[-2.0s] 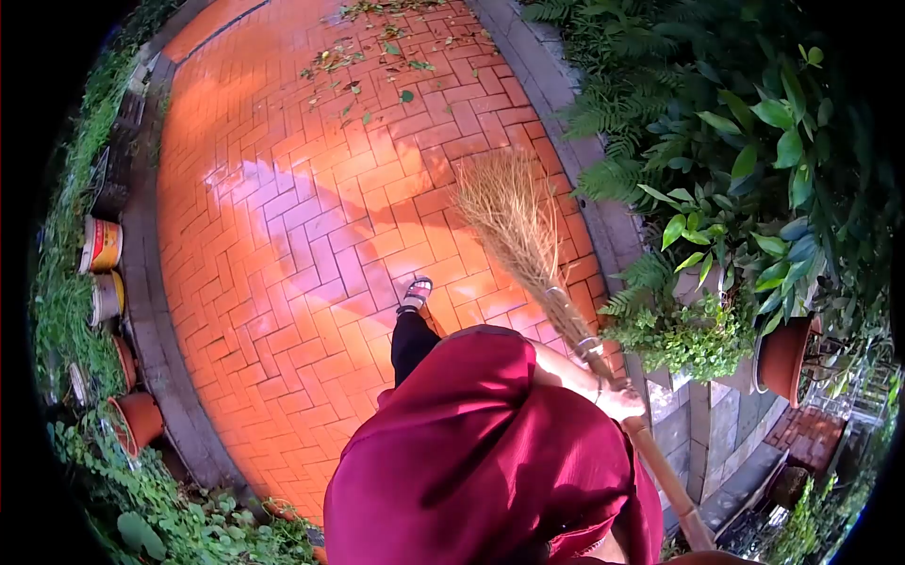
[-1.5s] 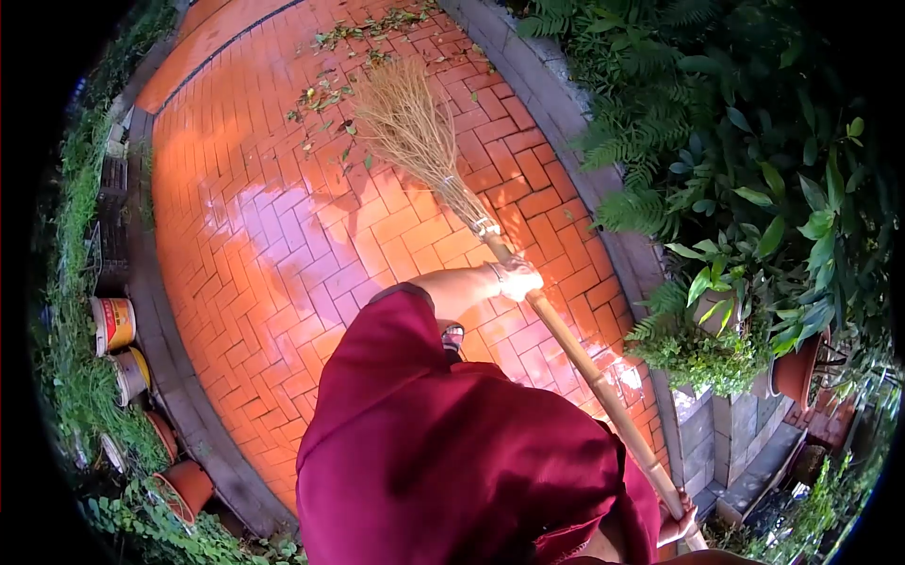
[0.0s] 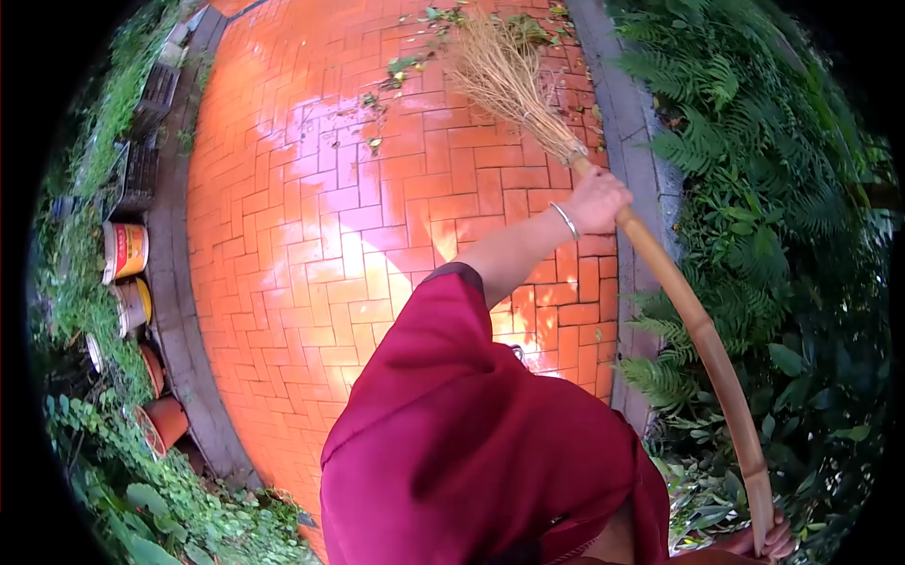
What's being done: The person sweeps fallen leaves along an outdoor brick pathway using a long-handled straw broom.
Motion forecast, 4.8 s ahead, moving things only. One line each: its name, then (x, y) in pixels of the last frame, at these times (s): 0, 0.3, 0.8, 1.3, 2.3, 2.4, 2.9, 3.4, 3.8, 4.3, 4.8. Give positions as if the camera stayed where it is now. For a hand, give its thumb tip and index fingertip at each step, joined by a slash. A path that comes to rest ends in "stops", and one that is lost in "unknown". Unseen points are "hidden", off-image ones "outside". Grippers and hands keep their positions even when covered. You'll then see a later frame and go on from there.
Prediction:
straw broom with bamboo handle: (611, 206) (516, 289) (507, 144) (489, 104) outside (454, 10) (370, 107) (403, 45) (424, 11) (348, 54) (295, 14)
pile of fallen leaves: (474, 42) (496, 26) (496, 26) (496, 26) (496, 26) (496, 26) (496, 26) (496, 26) outside outside outside
left hand: (617, 221)/(620, 209) (524, 295)/(528, 288) (515, 161)/(518, 157) (481, 131)/(481, 125) (478, 15)/(483, 12) (456, 49)/(462, 48) (356, 133)/(360, 137) unknown
right hand: (768, 561)/(771, 560) (797, 510)/(798, 503) (786, 407)/(785, 406) (828, 240)/(825, 238) unknown

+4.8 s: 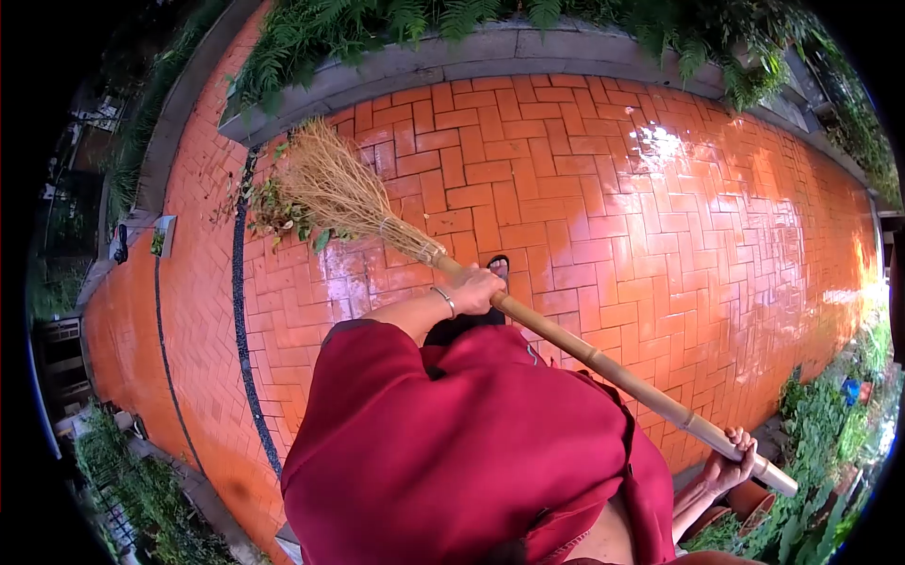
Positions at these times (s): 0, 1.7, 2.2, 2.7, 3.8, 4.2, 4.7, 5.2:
straw broom with bamboo handle: (498, 299) (417, 492) (411, 485) hidden (286, 244) (293, 217) (271, 151) (244, 130)
pile of fallen leaves: (283, 209) (282, 228) (282, 228) (282, 228) (185, 196) (172, 180) (152, 174) (168, 167)
right hand: (756, 448)/(748, 457) outside outside unknown

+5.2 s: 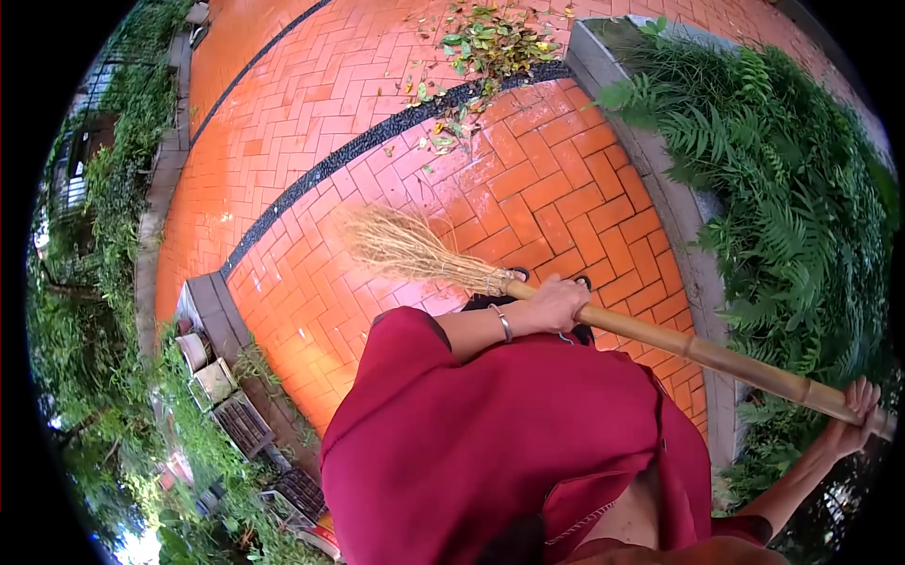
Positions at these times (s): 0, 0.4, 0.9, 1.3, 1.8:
straw broom with bamboo handle: (583, 312) (692, 180) (635, 223) (542, 107) hidden
pile of fallen leaves: (492, 45) (512, 27) (518, 5) (518, 5) hidden
left hand: (580, 317)/(588, 310) (678, 184)/(681, 180) (615, 223)/(621, 217) (543, 137)/(546, 133) unknown
right hand: (865, 429)/(876, 398) (843, 487)/(847, 483) (847, 429)/(846, 428) (841, 239)/(842, 255) unknown

